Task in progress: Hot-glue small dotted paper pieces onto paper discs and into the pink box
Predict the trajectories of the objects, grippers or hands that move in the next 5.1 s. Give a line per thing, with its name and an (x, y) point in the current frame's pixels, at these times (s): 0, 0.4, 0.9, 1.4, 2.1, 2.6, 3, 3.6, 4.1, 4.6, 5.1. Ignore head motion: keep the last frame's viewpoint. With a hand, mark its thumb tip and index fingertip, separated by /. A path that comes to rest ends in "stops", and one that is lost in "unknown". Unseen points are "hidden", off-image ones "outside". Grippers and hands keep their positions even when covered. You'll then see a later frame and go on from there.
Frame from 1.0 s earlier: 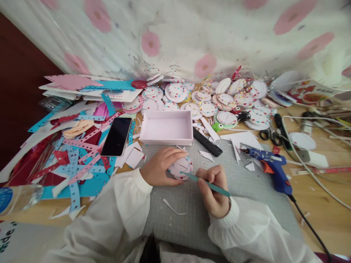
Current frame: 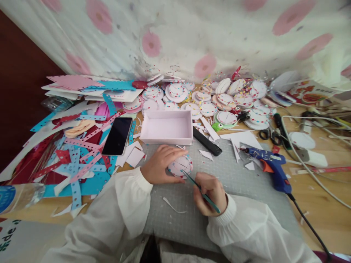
teal tweezers: (202, 191) (209, 191) (206, 175) (205, 174) (214, 172) (207, 166) (201, 169) (195, 181) (210, 169) (219, 159) (220, 157)
left hand: (186, 186)/(190, 153) (185, 187)/(189, 153) (184, 185)/(189, 153) (185, 184)/(191, 156) (184, 174)/(190, 157) (180, 168)/(183, 155) (176, 164)/(182, 166) (172, 163)/(178, 163) (157, 149)/(161, 149) (141, 145)/(143, 147) (152, 142)/(154, 145)
right hand: (195, 188)/(202, 197) (200, 186)/(212, 192) (202, 169)/(210, 173) (201, 169)/(209, 173) (208, 167)/(217, 170) (206, 163)/(209, 166) (203, 171)/(203, 170) (194, 185)/(193, 181) (212, 170)/(211, 167) (223, 160)/(221, 158) (218, 156)/(217, 154)

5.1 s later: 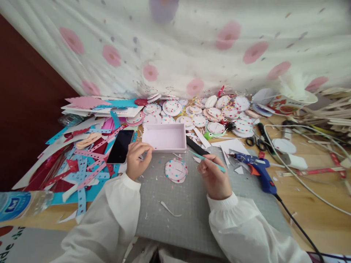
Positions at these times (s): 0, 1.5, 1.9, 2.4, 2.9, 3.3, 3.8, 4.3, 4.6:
teal tweezers: (208, 161) (166, 149) (161, 148) (182, 142) (208, 155) (205, 156) (193, 158) stops
left hand: (151, 150)/(153, 153) (149, 155)/(152, 162) (149, 155)/(151, 162) (148, 153)/(153, 157) (154, 155)/(158, 151) (175, 161)/(179, 166) (173, 160)/(174, 158) stops
right hand: (206, 160)/(206, 158) (169, 146)/(166, 149) (164, 146)/(160, 149) (182, 142)/(184, 142) (204, 154)/(211, 155) (201, 155)/(208, 156) (192, 158)/(196, 158) stops

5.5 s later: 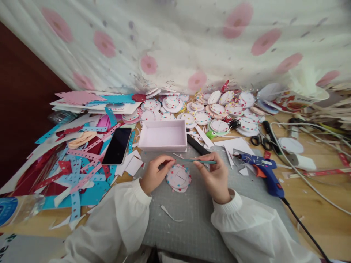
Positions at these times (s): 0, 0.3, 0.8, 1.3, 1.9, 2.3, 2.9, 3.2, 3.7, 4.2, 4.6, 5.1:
teal tweezers: (197, 161) (212, 156) (208, 163) (168, 163) (164, 173) (163, 175) (164, 182) (165, 183) stops
blue hot glue gun: (263, 167) (263, 167) (263, 167) (263, 167) (261, 166) (269, 164) (209, 152) stops
left hand: (173, 162)/(175, 162) (169, 158)/(169, 157) (161, 155)/(166, 155) (168, 161)/(169, 172) (166, 162)/(166, 172) (166, 164)/(165, 174) (173, 172)/(161, 181) (176, 175)/(162, 183) stops
right hand: (195, 160)/(202, 161) (209, 155)/(217, 156) (205, 163)/(213, 167) (178, 180)/(169, 182) (249, 177)/(274, 188) (256, 170)/(278, 178) (201, 161)/(216, 154) (203, 162)/(215, 155) (204, 163)/(214, 157) stops

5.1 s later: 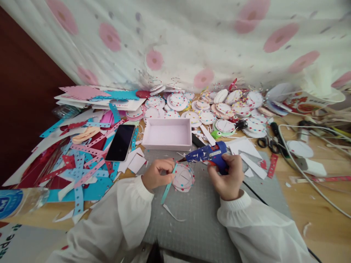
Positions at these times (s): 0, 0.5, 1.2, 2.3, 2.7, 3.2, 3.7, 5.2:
teal tweezers: (169, 184) (169, 184) (169, 178) (224, 165) (215, 169) (212, 172) (212, 171) (216, 169)
blue hot glue gun: (212, 154) (217, 153) (251, 171) (255, 167) stops
left hand: (178, 175)/(165, 181) (179, 176)/(164, 181) (173, 167)/(169, 177) (172, 168)/(174, 166) (183, 189)/(189, 168) (183, 185)/(191, 170) (187, 185)/(188, 166) (187, 187)/(188, 167)
right hand: (211, 164)/(220, 159) (213, 161)/(227, 158) (240, 179)/(251, 172) (218, 165)/(221, 167) (212, 171)/(213, 168) (207, 173)/(210, 170) (207, 172)/(210, 168) (209, 170)/(212, 167)

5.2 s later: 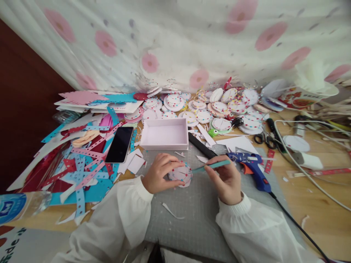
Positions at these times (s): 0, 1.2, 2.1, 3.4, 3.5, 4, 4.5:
teal tweezers: (212, 166) (221, 159) (207, 165) (204, 167) (204, 166) (202, 165) (190, 142)
left hand: (185, 185)/(185, 165) (167, 157)/(168, 148) (169, 159)/(167, 158) stops
right hand: (206, 167)/(208, 165) (216, 160)/(220, 157) (201, 165)/(205, 164) (200, 167)/(197, 163) (200, 167)/(197, 163) (198, 165)/(195, 163) (185, 145)/(183, 143)

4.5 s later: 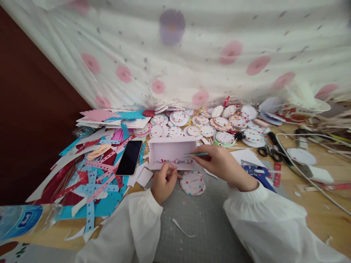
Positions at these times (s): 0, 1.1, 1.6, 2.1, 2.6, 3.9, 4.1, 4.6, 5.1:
teal tweezers: (197, 154) (189, 159) (188, 161) (185, 162) (182, 162) (225, 172) (223, 172) (217, 175) (212, 186)
dotted paper disc: (192, 183) (192, 183) (192, 183) (192, 183) (192, 183) (192, 183) (195, 181) (198, 193) (198, 193)
left hand: (177, 170)/(176, 171) (176, 171)/(175, 171) (176, 171)/(175, 171) (176, 171)/(175, 171) (176, 171)/(175, 171) (179, 173)/(176, 157) (189, 187)/(189, 163) (187, 185)/(193, 173) (184, 174)/(185, 178)
right hand: (194, 157)/(191, 155) (189, 159)/(189, 161) (189, 160)/(187, 162) (189, 162)/(189, 165) (188, 164)/(188, 167) (218, 172)/(215, 168) (217, 174)/(213, 169) (212, 175)/(210, 172) (204, 185)/(198, 178)

